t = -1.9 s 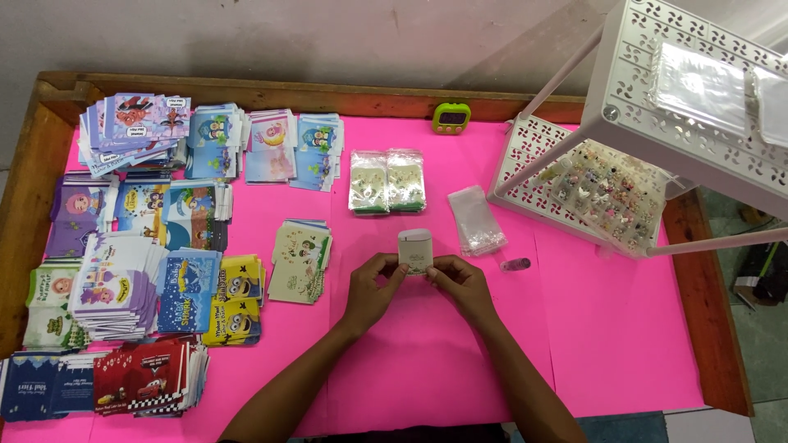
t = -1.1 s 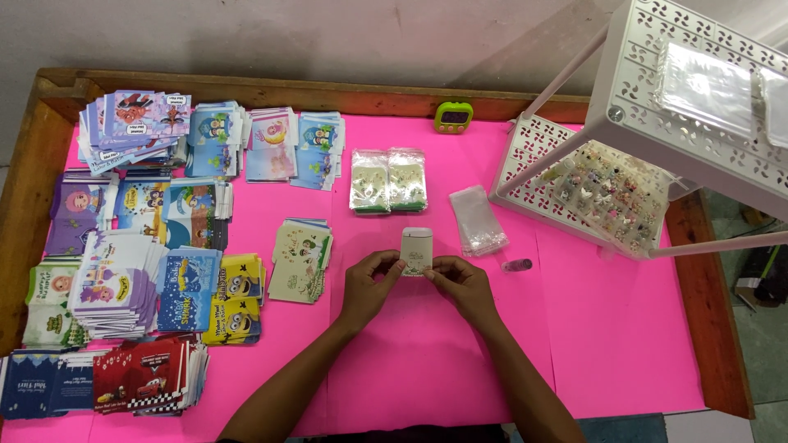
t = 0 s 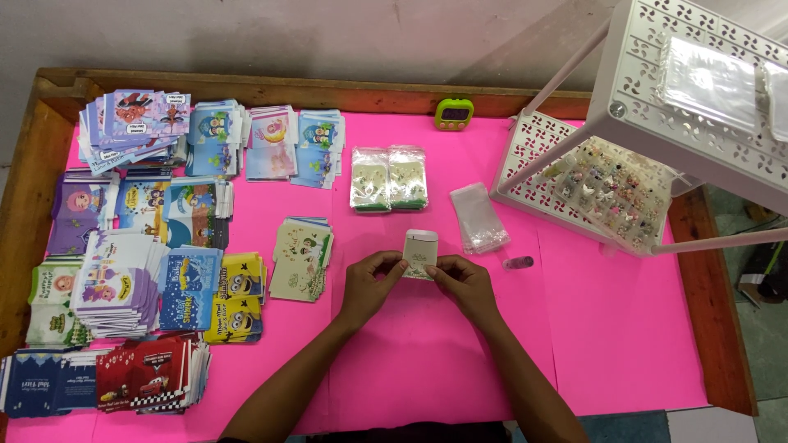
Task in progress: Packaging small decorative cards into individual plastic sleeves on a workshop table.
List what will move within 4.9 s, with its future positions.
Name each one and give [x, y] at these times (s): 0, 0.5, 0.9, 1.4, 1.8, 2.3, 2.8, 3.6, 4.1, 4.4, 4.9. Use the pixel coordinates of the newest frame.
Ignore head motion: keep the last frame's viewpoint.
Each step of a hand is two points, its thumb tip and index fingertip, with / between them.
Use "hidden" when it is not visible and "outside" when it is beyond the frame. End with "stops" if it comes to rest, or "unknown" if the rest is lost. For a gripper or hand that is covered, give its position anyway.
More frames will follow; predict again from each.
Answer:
pale green illustrated card envelope: [420, 255] [425, 261] [427, 266] [428, 268] [428, 270] [429, 272] [428, 263] [418, 298] [412, 284] [393, 264] [422, 279]
left hand: [405, 262]/[405, 258] [409, 266]/[410, 261] [409, 270]/[411, 264] [409, 270]/[411, 265] [409, 271]/[412, 266] [409, 274]/[415, 269] [412, 269]/[413, 264] [414, 273]/[413, 273] [400, 260]/[404, 263] [373, 244]/[379, 249] [416, 277]/[417, 268]
right hand: [425, 271]/[427, 266] [430, 269]/[435, 270] [431, 265]/[437, 269] [432, 261]/[436, 267] [436, 263]/[442, 273] [440, 262]/[446, 268] [433, 258]/[434, 252] [418, 278]/[414, 283] [423, 280]/[421, 283] [441, 272]/[437, 272] [425, 269]/[423, 275]

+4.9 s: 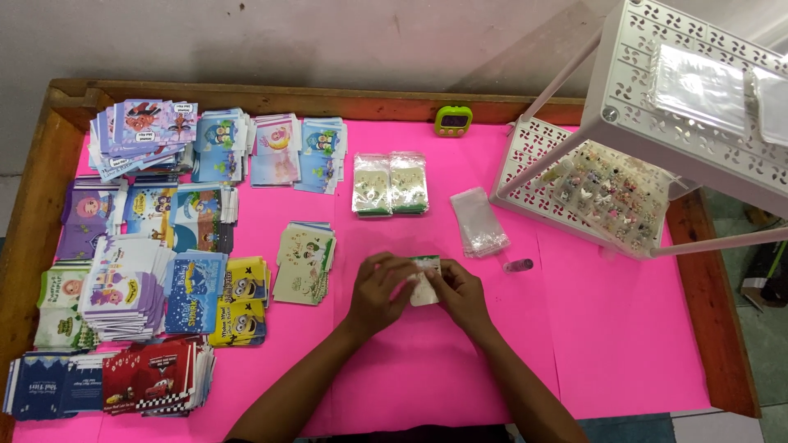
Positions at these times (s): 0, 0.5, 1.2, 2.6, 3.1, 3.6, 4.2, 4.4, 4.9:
pale green illustrated card envelope: [424, 281] [420, 305] [400, 265] [434, 258] [426, 264] stops
clear plastic sleeve: [478, 223] [478, 223] [478, 223] [478, 223] [478, 223] [478, 221] [454, 235] [415, 248] [408, 262]
left hand: [418, 278]/[419, 269] [417, 275]/[413, 279] [382, 247]/[383, 252] [413, 273]/[401, 241] [408, 277]/[404, 256] [403, 270]/[402, 250] [413, 271]/[411, 255] [409, 264]/[405, 246] [390, 253]/[399, 244]
right hand: [427, 270]/[425, 276] [423, 280]/[417, 286] [444, 280]/[444, 285] [431, 277]/[456, 239] [472, 250]/[475, 235] [459, 252]/[471, 235] [436, 265]/[446, 235] [406, 290]/[406, 261] [436, 268]/[440, 253]

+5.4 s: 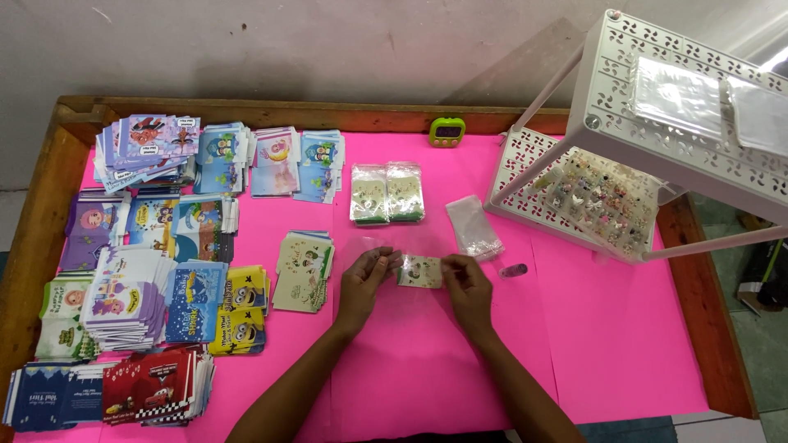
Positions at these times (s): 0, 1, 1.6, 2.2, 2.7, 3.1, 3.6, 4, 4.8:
clear plastic sleeve: [401, 273] [399, 273] [397, 270] [394, 267] [397, 268] [397, 267] [389, 262] [381, 256] [406, 272]
small glue stick: [513, 271] [513, 271] [499, 287] [522, 236] [518, 225] stops
right hand: [445, 266]/[445, 260] [441, 259]/[463, 241] [480, 288]/[510, 277] [521, 234]/[527, 228] [503, 228]/[525, 218] [514, 229]/[539, 237] [422, 277]/[432, 263] [425, 271]/[432, 267] [418, 279]/[425, 272]

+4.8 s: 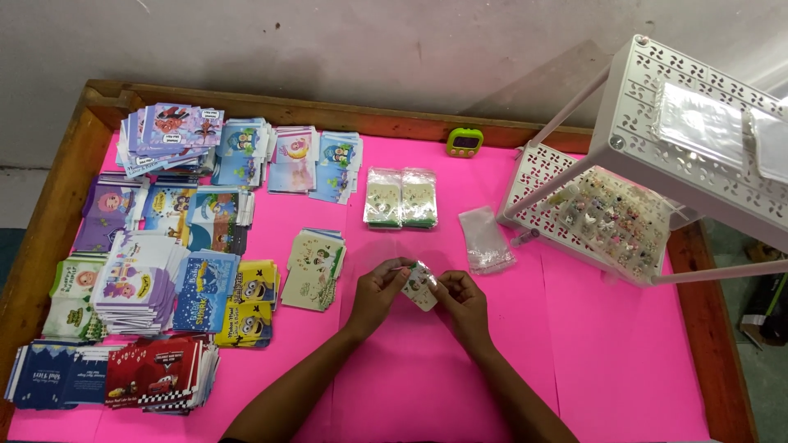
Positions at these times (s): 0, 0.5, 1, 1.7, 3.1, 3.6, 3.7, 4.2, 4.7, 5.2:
pale green illustrated card envelope: [421, 285] [416, 275] [422, 268] [427, 268] [424, 276] [431, 269] [436, 269] [431, 274] [434, 272] [422, 267]
clear plastic sleeve: [416, 277] [412, 271] [428, 272] [437, 273] [428, 278] [432, 265] [439, 262] [432, 268] [435, 266] [422, 262]
left hand: [408, 269]/[413, 261] [411, 274]/[407, 266] [408, 270]/[405, 269] [405, 269]/[407, 265] [404, 268]/[405, 252] [420, 286]/[412, 277] [425, 284]/[420, 269] [418, 282]/[415, 277] [415, 282]/[415, 271] [404, 272]/[406, 266]

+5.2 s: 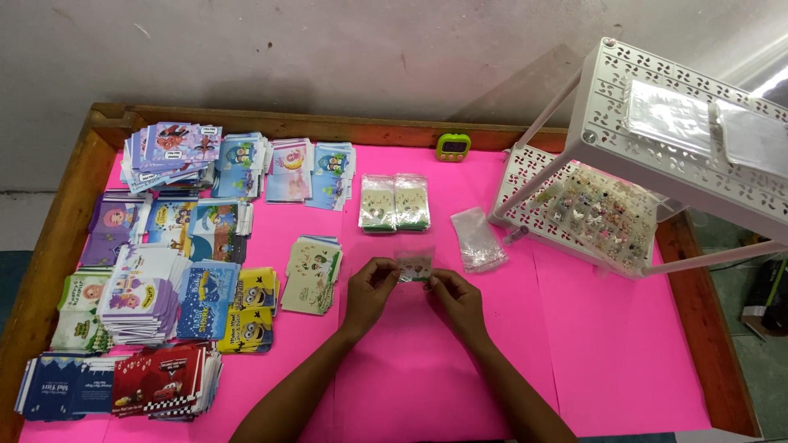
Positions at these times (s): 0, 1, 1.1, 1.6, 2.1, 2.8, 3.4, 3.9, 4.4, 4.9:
pale green illustrated card envelope: [415, 267] [410, 205] stops
clear plastic sleeve: [415, 262] [409, 200] stops
pale green illustrated card envelope: [310, 276] [310, 276] [310, 276] [310, 276] [310, 276] [310, 276] [310, 268] [311, 266] [309, 267] [377, 280]
left hand: [398, 273]/[399, 266] [392, 265]/[392, 254] [392, 265]/[393, 254] [393, 265]/[393, 254] [393, 265]/[394, 254] [350, 267]/[335, 249] [326, 272]/[322, 277] [330, 277]/[325, 276] [330, 282]/[322, 281] [375, 253]/[374, 252]
right hand: [431, 281]/[426, 276] [418, 222]/[427, 214] [402, 230]/[406, 214] [404, 228]/[400, 220] [402, 227]/[398, 219] [421, 309]/[417, 292] [421, 308]/[417, 292] [421, 307]/[417, 293] [421, 306]/[418, 291] [424, 308]/[423, 295]

